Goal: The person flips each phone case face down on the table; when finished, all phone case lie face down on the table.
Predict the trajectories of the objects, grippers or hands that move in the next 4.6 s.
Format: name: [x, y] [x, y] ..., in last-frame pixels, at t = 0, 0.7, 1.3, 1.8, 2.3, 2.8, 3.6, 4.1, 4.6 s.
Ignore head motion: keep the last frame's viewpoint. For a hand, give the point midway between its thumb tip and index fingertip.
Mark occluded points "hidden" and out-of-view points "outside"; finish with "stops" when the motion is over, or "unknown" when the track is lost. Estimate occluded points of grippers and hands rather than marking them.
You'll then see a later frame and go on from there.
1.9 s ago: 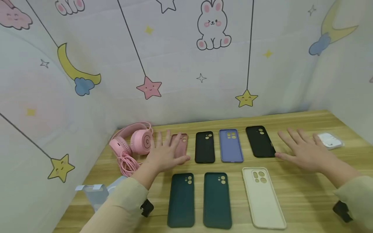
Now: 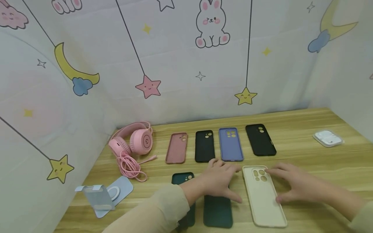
cream phone case: [265, 196] [265, 195] [266, 194] [268, 194] [269, 193] [268, 191] [265, 188] [271, 188] [269, 185]
left hand: [238, 182] [245, 186] [247, 182] [251, 179] [254, 177] [256, 176] [257, 177] [256, 181] [252, 185]
right hand: [264, 183] [265, 184] [265, 184] [264, 183] [258, 178] [257, 177] [256, 173] [265, 173] [272, 173]

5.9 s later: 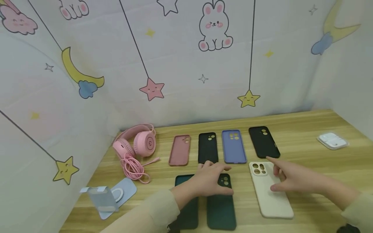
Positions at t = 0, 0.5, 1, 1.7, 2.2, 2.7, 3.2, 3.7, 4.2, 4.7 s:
dark green phone case: [221, 201] [221, 201] [221, 201] [222, 200] [223, 200] [225, 197] [229, 196] [229, 195] [227, 194] [232, 193]
left hand: [229, 177] [211, 182] [206, 185] [207, 184] [207, 183] [212, 178] stops
right hand: [263, 170] [243, 172] [226, 185] [223, 190] [223, 190] [225, 186] [225, 178] [223, 176] [220, 175] [230, 176]

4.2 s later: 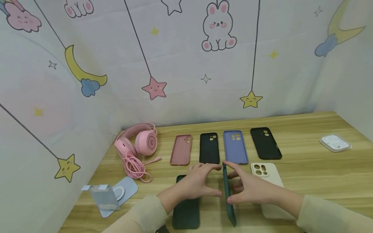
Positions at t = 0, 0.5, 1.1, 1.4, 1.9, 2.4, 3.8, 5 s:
left hand: [218, 178] [216, 179] [216, 183] [213, 183] [212, 185] [208, 186] [179, 185] [176, 183]
right hand: [222, 176] [232, 177] [232, 179] [228, 180] [227, 182] [225, 186] [195, 185] [191, 188]

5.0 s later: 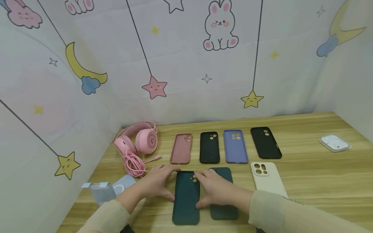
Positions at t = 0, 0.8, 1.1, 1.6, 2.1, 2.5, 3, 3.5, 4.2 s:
dark green phone case: [186, 197] [189, 194] [195, 192] [195, 192] [197, 192] [200, 192] [202, 192] [199, 191] [186, 192]
left hand: [176, 182] [182, 175] [186, 175] [188, 174] [187, 178] [189, 183] [188, 183] [186, 183] [180, 184]
right hand: [191, 187] [190, 179] [188, 176] [188, 175] [192, 175] [196, 175] [199, 176] [199, 177] [190, 179]

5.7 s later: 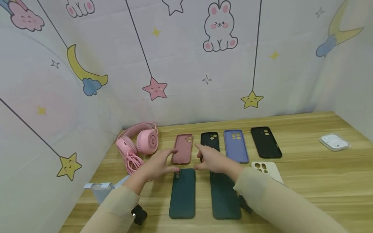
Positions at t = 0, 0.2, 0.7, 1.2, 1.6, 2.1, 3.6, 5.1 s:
pink phone case: [182, 149] [182, 149] [182, 149] [183, 149] [183, 148] [183, 148] [184, 145] [191, 144]
left hand: [176, 158] [176, 153] [175, 151] [176, 153] [175, 153] [174, 153] [176, 148] [183, 151]
right hand: [190, 154] [189, 150] [185, 149] [184, 149] [183, 150] [183, 150] [184, 147] [185, 141]

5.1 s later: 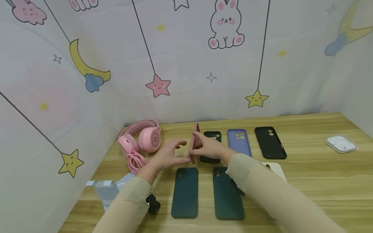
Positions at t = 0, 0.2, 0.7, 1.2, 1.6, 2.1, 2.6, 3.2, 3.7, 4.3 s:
pink phone case: [195, 143] [197, 143] [197, 143] [196, 144] [191, 144] [187, 146] [186, 147] stops
left hand: [186, 150] [187, 150] [189, 151] [187, 152] [186, 152] [183, 153] [181, 154] [180, 154] [179, 153] [187, 150]
right hand: [188, 140] [191, 140] [193, 143] [194, 143] [193, 146] [192, 150] [191, 152] [202, 146] [215, 145] [218, 149]

